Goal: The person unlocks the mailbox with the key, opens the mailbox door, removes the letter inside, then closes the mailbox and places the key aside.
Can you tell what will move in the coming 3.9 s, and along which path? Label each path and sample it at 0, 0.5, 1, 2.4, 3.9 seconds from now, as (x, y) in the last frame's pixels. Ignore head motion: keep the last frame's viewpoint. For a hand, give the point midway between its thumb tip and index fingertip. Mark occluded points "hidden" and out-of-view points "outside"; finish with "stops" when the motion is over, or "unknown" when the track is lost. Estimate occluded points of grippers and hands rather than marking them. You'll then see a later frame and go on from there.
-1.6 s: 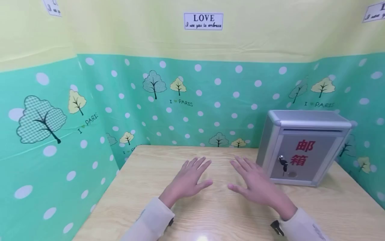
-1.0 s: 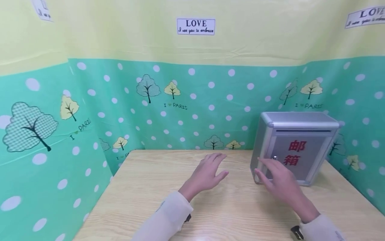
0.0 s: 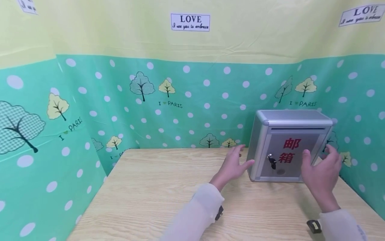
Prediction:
silver metal mailbox: (291, 145) (291, 145) (290, 146) (277, 143) (222, 141)
left hand: (249, 153) (258, 153) (258, 156) (245, 152) (194, 151)
right hand: (319, 148) (317, 150) (318, 151) (305, 148) (245, 144)

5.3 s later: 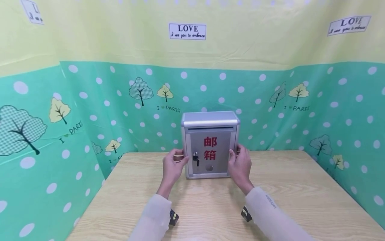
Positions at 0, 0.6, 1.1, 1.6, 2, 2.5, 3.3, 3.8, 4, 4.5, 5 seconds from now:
right hand: (232, 148) (232, 150) (214, 155) (192, 159) (191, 161) (190, 161) (190, 161) (189, 160) (190, 160) stops

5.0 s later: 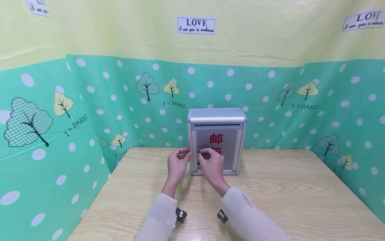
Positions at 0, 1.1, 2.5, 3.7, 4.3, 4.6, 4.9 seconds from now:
bunch of black-headed keys: (202, 156) (203, 159) (210, 168) (229, 182) (242, 186) (247, 187) (252, 187)
right hand: (197, 154) (198, 159) (209, 173) (227, 182) (239, 184) (246, 185) (250, 184)

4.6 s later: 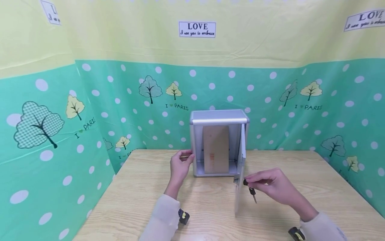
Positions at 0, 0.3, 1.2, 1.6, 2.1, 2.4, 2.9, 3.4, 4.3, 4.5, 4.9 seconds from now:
bunch of black-headed keys: (250, 188) (254, 188) (264, 188) stops
left hand: (191, 154) (191, 154) (190, 154) (191, 153) (191, 153) (197, 154) (209, 156) (214, 153) (207, 151) (207, 150) (210, 154)
right hand: (248, 186) (252, 186) (261, 184) stops

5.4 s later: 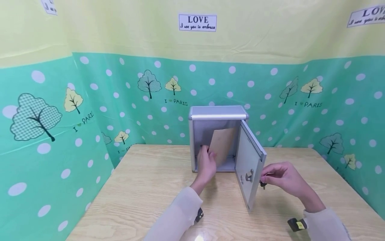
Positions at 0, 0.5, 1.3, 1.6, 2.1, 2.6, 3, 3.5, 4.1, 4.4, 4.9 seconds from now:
brown paper envelope: (221, 145) (222, 147) (210, 141) (204, 136) (179, 129) (167, 131) (171, 143) (173, 153) (172, 163) (171, 167) (171, 168)
left hand: (212, 152) (211, 154) (197, 145) (190, 140) (166, 133) (154, 135) (159, 144) (161, 151) (161, 159) (160, 162) (158, 162)

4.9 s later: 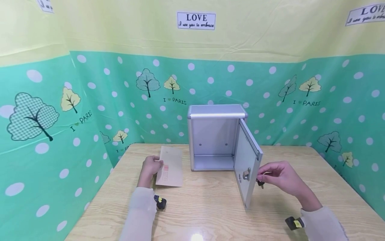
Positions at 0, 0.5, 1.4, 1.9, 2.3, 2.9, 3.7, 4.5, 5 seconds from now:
bunch of black-headed keys: (260, 182) (260, 182) (259, 181) (259, 181) (259, 181) (259, 181) (253, 181) (242, 181) (230, 178)
left hand: (157, 161) (156, 161) (164, 154) (171, 147) (178, 145) (188, 146) stops

